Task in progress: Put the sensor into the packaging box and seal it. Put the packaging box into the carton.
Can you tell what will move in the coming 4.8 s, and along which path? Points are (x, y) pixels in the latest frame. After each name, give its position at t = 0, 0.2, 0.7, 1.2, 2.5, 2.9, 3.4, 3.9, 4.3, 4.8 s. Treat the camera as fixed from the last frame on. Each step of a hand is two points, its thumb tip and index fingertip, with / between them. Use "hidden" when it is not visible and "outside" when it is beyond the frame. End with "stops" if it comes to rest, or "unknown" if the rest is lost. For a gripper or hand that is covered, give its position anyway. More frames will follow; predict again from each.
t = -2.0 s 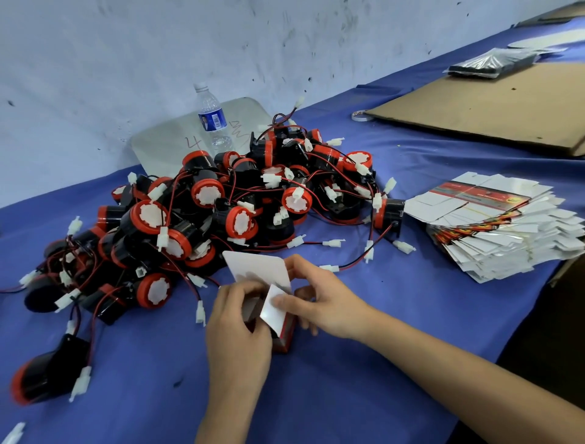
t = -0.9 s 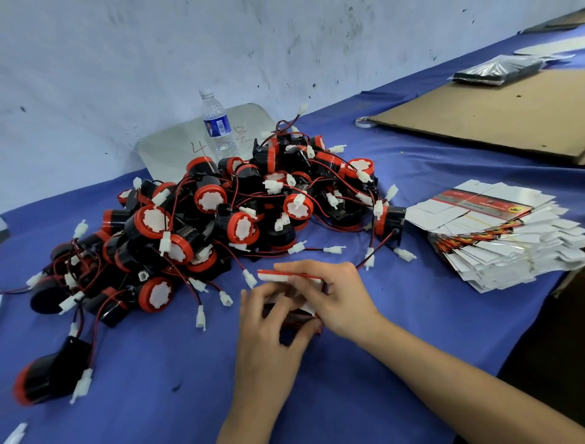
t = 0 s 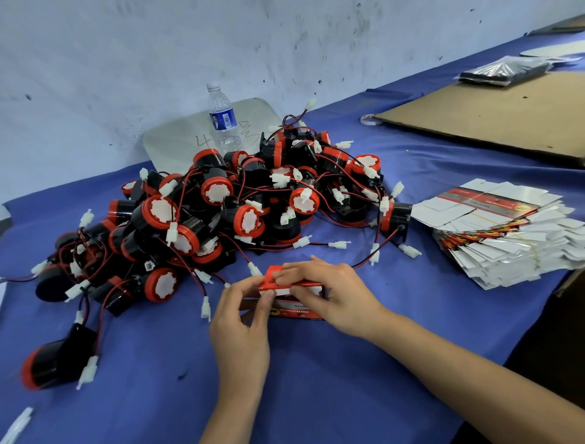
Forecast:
red and white packaging box: (292, 293) (295, 294) (295, 295) (304, 293) (312, 293) (316, 293) (325, 292) (283, 313) (277, 325) outside
left hand: (268, 289)/(270, 278) (271, 294)/(275, 284) (267, 297)/(274, 285) (285, 304)/(289, 300) (314, 322)/(300, 269) (317, 318)/(300, 278) (323, 312)/(300, 268) (282, 306)/(271, 298) (233, 297)/(239, 279) (263, 297)/(271, 266)
right hand: (293, 287)/(279, 281) (294, 295)/(282, 288) (307, 297)/(283, 281) (315, 297)/(301, 284) (315, 299)/(305, 270) (308, 315)/(313, 271) (320, 299)/(326, 272) (314, 254)/(313, 294) (276, 331)/(286, 299) outside

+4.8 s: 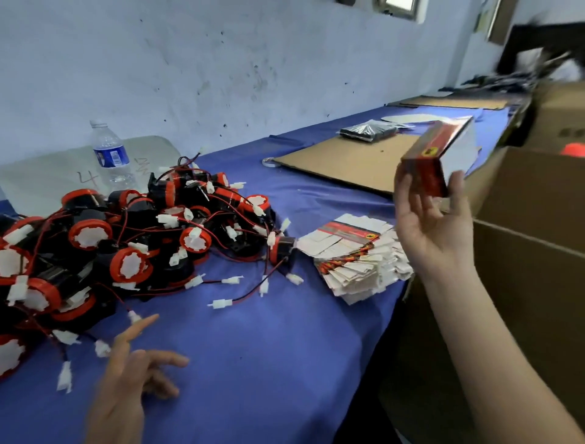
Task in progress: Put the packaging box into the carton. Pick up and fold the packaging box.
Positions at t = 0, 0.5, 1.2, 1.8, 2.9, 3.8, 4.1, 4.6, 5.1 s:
red and white packaging box: (342, 235) (342, 235) (347, 227) (314, 154) (196, 301) (160, 313) (156, 320) (167, 325) (169, 329)
left hand: (143, 349)/(156, 312) (159, 354)/(174, 321) (161, 348)/(181, 331) (176, 350)/(169, 314) (169, 355)/(184, 311) (181, 351)/(89, 303) (193, 345)/(106, 297) (187, 346)/(162, 303) (194, 350)/(176, 323)
right hand: (451, 168)/(410, 168) (355, 189)/(362, 189) (361, 217)/(375, 201) (355, 133)/(357, 134) (199, 279)/(213, 234) (160, 309)/(163, 263) (171, 304)/(166, 256) (178, 294)/(168, 257) (176, 303)/(169, 257)

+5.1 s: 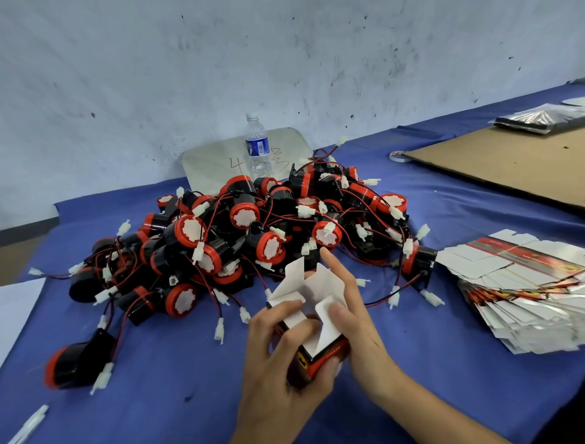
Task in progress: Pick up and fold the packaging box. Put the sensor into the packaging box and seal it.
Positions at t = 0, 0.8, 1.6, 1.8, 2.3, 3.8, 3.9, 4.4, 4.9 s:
red and white packaging box: (311, 322) (314, 337) (307, 341) (306, 343) (299, 327) (305, 313) (304, 312) (301, 330) (314, 316)
black and red wired sensor: (419, 262) (419, 262) (419, 262) (419, 262) (419, 262) (400, 252) (411, 242) (295, 313) (276, 318)
left hand: (334, 352)/(322, 320) (335, 361)/(321, 308) (341, 361)/(301, 312) (341, 364)/(301, 310) (334, 343)/(281, 296) (311, 347)/(284, 297) (314, 346)/(280, 292) (317, 340)/(270, 279) (294, 333)/(258, 283)
right hand: (322, 299)/(319, 252) (324, 293)/(301, 271) (314, 336)/(281, 293) (317, 337)/(282, 296) (316, 309)/(293, 276) (433, 274)/(433, 249) (440, 268)/(433, 251) (337, 288)/(323, 289) (291, 331)/(306, 283)

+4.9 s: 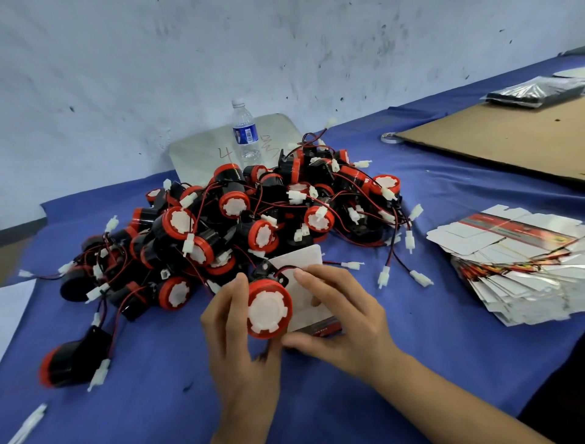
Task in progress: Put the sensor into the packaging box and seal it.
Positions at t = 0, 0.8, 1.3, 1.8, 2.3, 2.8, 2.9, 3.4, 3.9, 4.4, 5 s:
red and white packaging box: (306, 300) (287, 303) (281, 296) (285, 295) (277, 295) (278, 293) (277, 293) (274, 288) (277, 284) (278, 286) (281, 287)
black and red wired sensor: (268, 305) (301, 293) (294, 301) (289, 316) (270, 310) (269, 310) (268, 311) (269, 307) (272, 303) (287, 300) (281, 307)
left hand: (289, 319)/(247, 271) (321, 328)/(242, 265) (312, 333)/(292, 276) (308, 323)/(308, 300) (302, 317)/(299, 314) (296, 318)/(295, 307) (295, 319)/(295, 304) (292, 316)/(295, 296) (280, 317)/(242, 282) (295, 347)/(286, 305) (302, 333)/(306, 289)
right hand: (284, 317)/(297, 268) (301, 305)/(316, 275) (288, 310)/(302, 289) (292, 303)/(303, 314) (319, 321)/(313, 291) (304, 272)/(303, 257) (297, 279)/(295, 261) (283, 293)/(284, 292) (285, 307)/(298, 298) (293, 306)/(292, 295) (314, 270)/(304, 249)

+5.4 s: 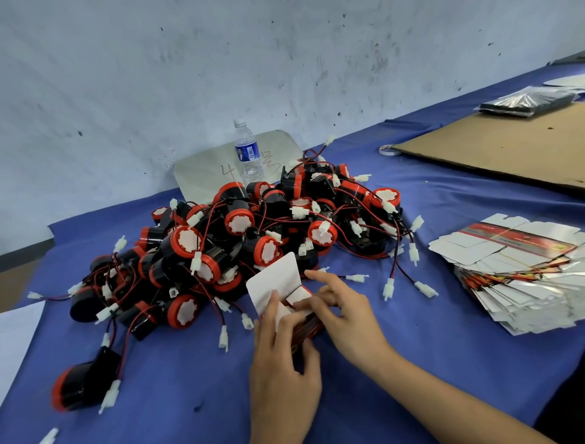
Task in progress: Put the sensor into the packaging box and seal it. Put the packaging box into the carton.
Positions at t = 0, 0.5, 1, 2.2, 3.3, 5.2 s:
red and white packaging box: (288, 302) (322, 313) (325, 320) (310, 322) (324, 331) outside
left hand: (308, 344)/(310, 309) (342, 353)/(338, 325) (334, 346)/(340, 331) (283, 324)/(289, 316) (328, 356)/(318, 305) (281, 330)/(283, 300)
right hand: (313, 296)/(302, 273) (334, 270)/(311, 278) (324, 282)/(311, 282) (306, 322)/(303, 315) (340, 317)/(325, 295) outside

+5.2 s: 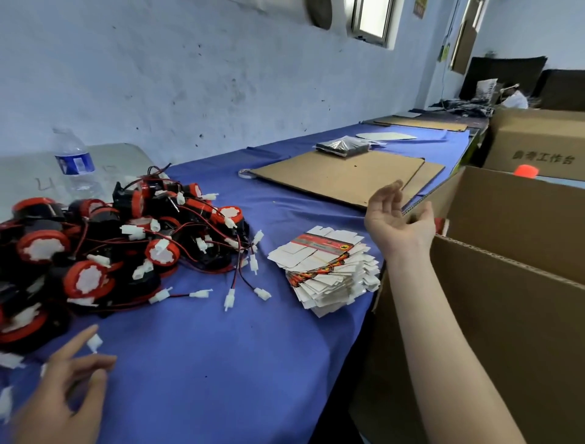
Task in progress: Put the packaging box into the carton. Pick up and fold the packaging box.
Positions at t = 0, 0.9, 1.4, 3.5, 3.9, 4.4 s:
red and white packaging box: (316, 247) (314, 243) (288, 169) (134, 334) (95, 362) (105, 361)
left hand: (103, 372)/(109, 334) (107, 367)/(113, 329) (121, 355)/(107, 322) (121, 390)/(81, 323) (98, 367)/(15, 321) (126, 366)/(96, 324)
right hand: (429, 188)/(399, 185) (317, 253)/(334, 219) (323, 155)/(326, 136) (152, 284)/(129, 270) (108, 339)/(107, 286) (115, 321)/(102, 292)

